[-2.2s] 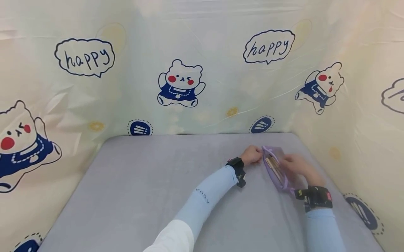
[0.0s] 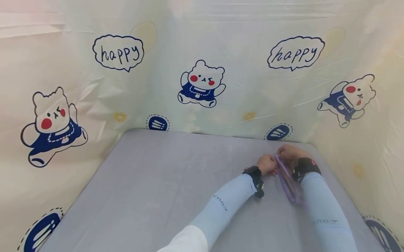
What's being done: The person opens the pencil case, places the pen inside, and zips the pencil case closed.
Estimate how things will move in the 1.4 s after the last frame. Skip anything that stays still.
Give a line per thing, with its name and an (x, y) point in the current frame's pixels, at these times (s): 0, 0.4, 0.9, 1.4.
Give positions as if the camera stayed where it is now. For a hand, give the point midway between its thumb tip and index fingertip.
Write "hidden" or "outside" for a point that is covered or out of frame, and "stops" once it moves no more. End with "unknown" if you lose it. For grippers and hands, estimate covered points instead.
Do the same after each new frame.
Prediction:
left hand: (271, 165) (270, 166) (273, 174) unknown

